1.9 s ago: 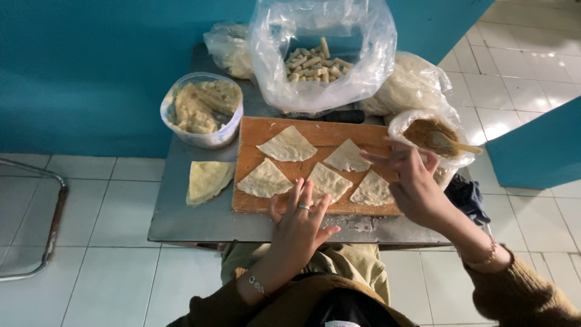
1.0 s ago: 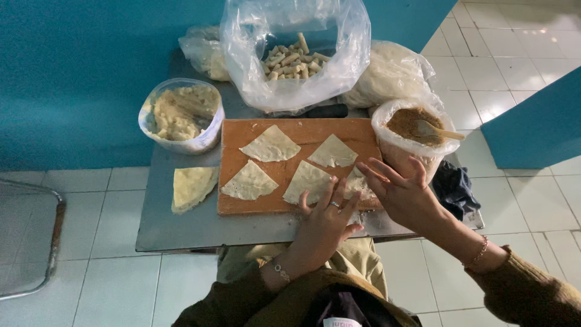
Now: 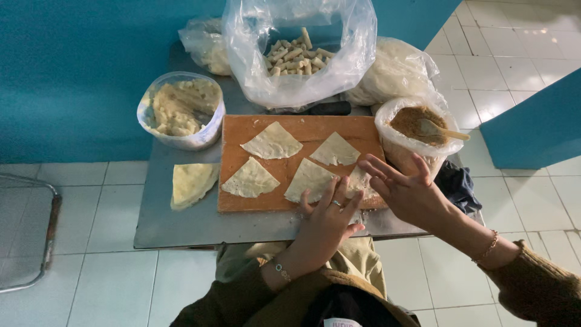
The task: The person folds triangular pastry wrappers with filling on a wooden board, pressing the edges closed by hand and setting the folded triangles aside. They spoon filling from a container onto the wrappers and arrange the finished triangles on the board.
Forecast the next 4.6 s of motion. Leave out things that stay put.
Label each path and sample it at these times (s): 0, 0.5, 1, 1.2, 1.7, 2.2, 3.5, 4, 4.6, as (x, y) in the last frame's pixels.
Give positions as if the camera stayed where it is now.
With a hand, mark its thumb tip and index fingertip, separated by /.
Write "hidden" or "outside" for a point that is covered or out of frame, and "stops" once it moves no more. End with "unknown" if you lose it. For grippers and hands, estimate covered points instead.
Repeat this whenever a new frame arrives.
left hand: (361, 229)/(360, 193) (355, 204)/(344, 172) (346, 189)/(337, 160) (348, 189)/(337, 160) (347, 192)/(339, 166) (350, 192)/(338, 161) (293, 170)/(287, 150) stops
right hand: (383, 184)/(373, 174) (350, 144)/(350, 121) (360, 158)/(338, 129) (362, 157)/(342, 135) (354, 171)/(342, 158) (366, 151)/(353, 136) (306, 144)/(276, 121) (305, 144)/(281, 125) (306, 153)/(293, 143)

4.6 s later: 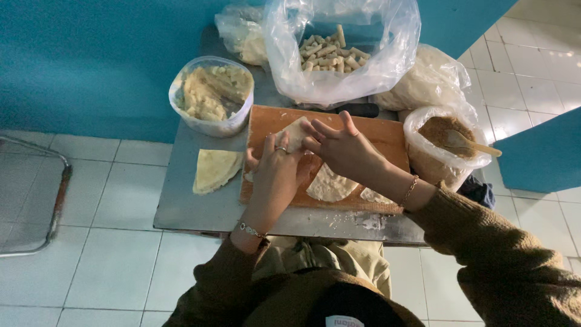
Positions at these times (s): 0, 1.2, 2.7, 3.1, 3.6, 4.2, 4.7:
small pale plastic spoon: (473, 145) (473, 145) (473, 145) (473, 145) (458, 135) (465, 137) (469, 135)
left hand: (311, 166)/(307, 146) (332, 231)/(317, 214) (321, 225)/(305, 205) (307, 220)/(299, 193) (295, 213)/(290, 190) stops
right hand: (323, 151)/(311, 140) (272, 120)/(259, 87) (263, 107)/(269, 87) (501, 144)/(525, 149) (462, 131)/(466, 129) (494, 140)/(484, 141) (493, 142)/(483, 143)

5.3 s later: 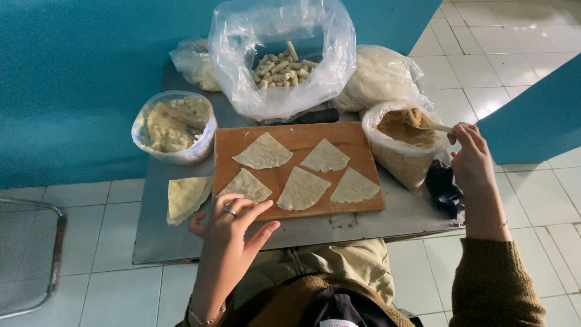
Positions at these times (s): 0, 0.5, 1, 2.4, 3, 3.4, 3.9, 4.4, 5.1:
small pale plastic spoon: (431, 124) (430, 127) (354, 166) (327, 174) (326, 176) (326, 178) (339, 173) (376, 178) (376, 177)
left hand: (277, 226)/(270, 204) (278, 225)/(271, 203) (289, 223)/(281, 204) (294, 216)/(295, 206) (295, 209)/(297, 185) (295, 211)/(299, 186) (292, 210)/(296, 187) (337, 211)/(354, 186) (336, 215)/(351, 191)
right hand: (459, 128)/(453, 129) (460, 129)/(454, 134) (386, 154)/(377, 162) (348, 167)/(344, 161) (345, 170)/(347, 168) (346, 171)/(347, 170) (365, 163)/(363, 166) (402, 173)/(396, 170) (401, 174)/(397, 171)

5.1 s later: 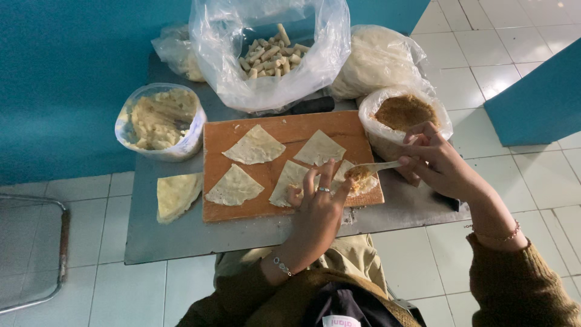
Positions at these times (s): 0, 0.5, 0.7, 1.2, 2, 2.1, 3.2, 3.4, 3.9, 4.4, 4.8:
small pale plastic spoon: (375, 168) (376, 169) (379, 167) (346, 136) (341, 135) (342, 134) (348, 130) (320, 128) (275, 134) stops
left hand: (335, 206)/(349, 182) (341, 209)/(356, 184) (338, 206)/(353, 183) (302, 172)/(312, 148) (303, 166)/(320, 143) (303, 166)/(321, 143) (305, 165)/(316, 147) (265, 166)/(273, 150) (237, 167)/(256, 142) (240, 164)/(259, 140) (246, 163)/(261, 145)
right hand: (402, 163)/(397, 160) (404, 165)/(399, 160) (408, 161)/(403, 158) (373, 128)/(372, 125) (366, 129)/(364, 126) (369, 129)/(368, 127) (372, 124)/(368, 117) (342, 122)/(341, 116) (291, 131)/(290, 124) (292, 131)/(291, 126) (291, 140)/(292, 134)

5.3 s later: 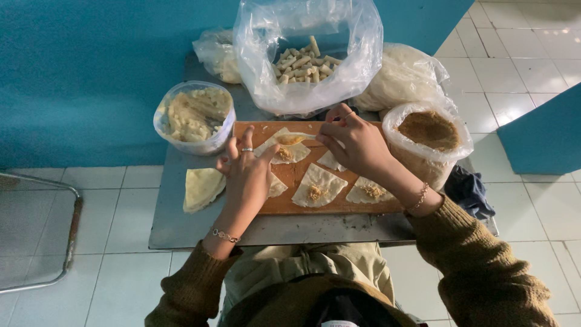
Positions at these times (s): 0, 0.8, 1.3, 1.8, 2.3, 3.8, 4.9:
small pale plastic spoon: (302, 137) (430, 126) (446, 127) (348, 148) (284, 176) (277, 183) (437, 135)
left hand: (264, 168)/(277, 149) (271, 148)/(279, 146) (276, 145)/(271, 147) (242, 170)/(253, 165) (246, 204)/(258, 185) (247, 207)/(260, 186) (300, 200)/(289, 198)
right hand: (320, 140)/(322, 136) (441, 126)/(444, 126) (477, 126)/(474, 136) (379, 143)/(374, 143) (306, 173)/(304, 169) (298, 197)/(295, 193) (413, 145)/(430, 133)

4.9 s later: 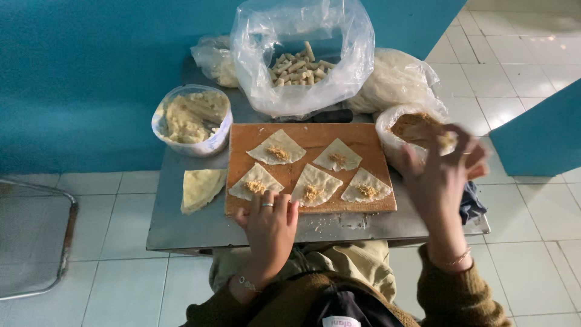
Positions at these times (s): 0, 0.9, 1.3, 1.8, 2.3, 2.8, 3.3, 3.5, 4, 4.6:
triangular pastry wrapper: (315, 186) (315, 183) (315, 182) (315, 185) (312, 181) stops
left hand: (296, 202)/(286, 199) (311, 200)/(312, 180) (309, 198)/(312, 178) (313, 213)/(316, 191) (310, 195)/(309, 189) (311, 188)/(301, 185) (308, 197)/(302, 190) (304, 192)/(299, 186) (305, 191)/(303, 182) (296, 201)/(299, 184)
right hand: (407, 147)/(423, 134) (326, 191)/(329, 176) (324, 195)/(321, 173) (322, 209)/(317, 170) (322, 194)/(318, 177) (320, 189)/(316, 184) (316, 200)/(313, 189) (310, 194)/(310, 185) (311, 187)/(308, 184) (312, 199)/(309, 188)

